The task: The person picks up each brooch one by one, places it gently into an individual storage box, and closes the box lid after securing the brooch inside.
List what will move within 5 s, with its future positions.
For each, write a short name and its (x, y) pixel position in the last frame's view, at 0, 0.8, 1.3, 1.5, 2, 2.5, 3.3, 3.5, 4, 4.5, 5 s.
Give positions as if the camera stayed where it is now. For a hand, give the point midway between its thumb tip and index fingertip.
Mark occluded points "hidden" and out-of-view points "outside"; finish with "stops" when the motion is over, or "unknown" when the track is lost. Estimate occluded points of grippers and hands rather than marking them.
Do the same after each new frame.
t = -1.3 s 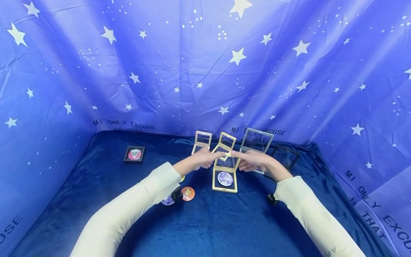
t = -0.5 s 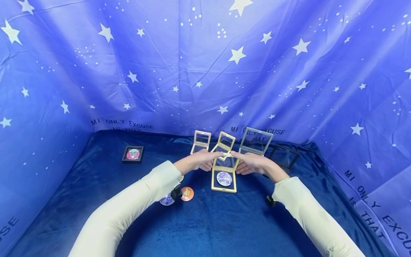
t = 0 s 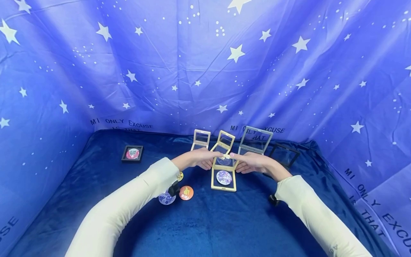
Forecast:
left hand: (224, 159) (221, 176) (222, 180) (222, 179) (221, 184) (220, 186) (220, 186) (220, 185) (219, 179) (219, 179) (217, 176)
right hand: (237, 160) (237, 172) (236, 178) (235, 179) (235, 181) (235, 181) (234, 182) (234, 182) (236, 181) (235, 177) (238, 152)

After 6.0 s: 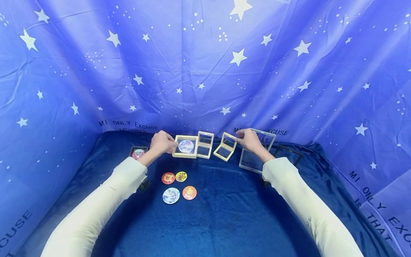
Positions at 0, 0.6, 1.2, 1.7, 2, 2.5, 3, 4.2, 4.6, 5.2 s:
large yellow display box with purple brooch: (186, 146) (172, 146) (167, 151) stops
small yellow display box: (226, 146) (226, 146) (226, 146) (226, 148) (225, 151) (221, 161) (216, 171) stops
left hand: (181, 145) (166, 144) (161, 149) (159, 151) (159, 152) (158, 153) (158, 153) (158, 150) (168, 140) (189, 165)
right hand: (241, 136) (240, 138) (240, 138) (240, 138) (238, 140) (233, 149) (228, 159) stops

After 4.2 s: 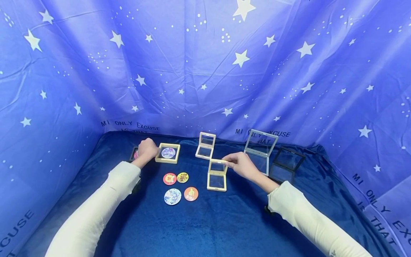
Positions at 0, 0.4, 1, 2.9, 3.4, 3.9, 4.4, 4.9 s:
round yellow brooch: (183, 178) (183, 178) (183, 178) (186, 175) (197, 174) (207, 176) (213, 176) (216, 176)
left hand: (160, 151) (170, 141) (191, 166) (192, 177) (202, 175) (211, 181) (217, 182) (222, 182)

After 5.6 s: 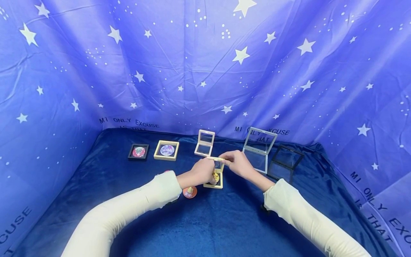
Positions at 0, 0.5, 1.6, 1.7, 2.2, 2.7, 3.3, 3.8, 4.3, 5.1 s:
left hand: (219, 183) (219, 183) (218, 182) (218, 182) (218, 179) (216, 157) (213, 159) (214, 159) stops

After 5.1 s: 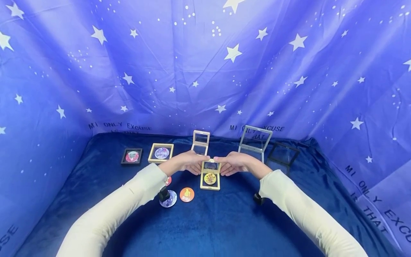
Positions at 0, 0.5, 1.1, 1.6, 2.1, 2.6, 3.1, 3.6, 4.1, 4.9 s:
left hand: (212, 162) (212, 167) (211, 177) (212, 179) (212, 181) (211, 183) (210, 183) (210, 184) (211, 180) (207, 180)
right hand: (221, 164) (221, 169) (221, 174) (220, 177) (221, 177) (220, 178) (219, 179) (218, 181) (219, 180) (220, 159)

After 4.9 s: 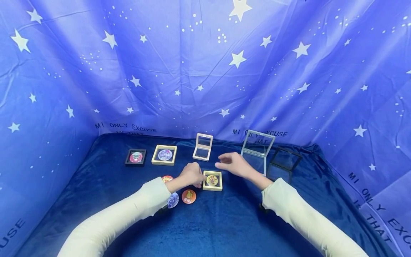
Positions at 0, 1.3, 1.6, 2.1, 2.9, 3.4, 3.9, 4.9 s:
small yellow display box: (213, 181) (185, 168) (165, 168) (145, 173) (141, 176) (140, 176) (140, 176) (141, 180)
round yellow brooch: (212, 181) (185, 168) (165, 167) (145, 173) (141, 176) stops
small pale pink display box: (203, 147) (202, 147) (202, 147) (203, 147) (203, 147) (204, 148) (207, 150) (206, 163)
left hand: (209, 182) (182, 170) (162, 168) (140, 174) (136, 177) (136, 178) (136, 177) (167, 161)
right hand: (222, 162) (218, 136) (217, 135) (217, 137) (216, 138) (217, 137) (220, 139) (220, 151)

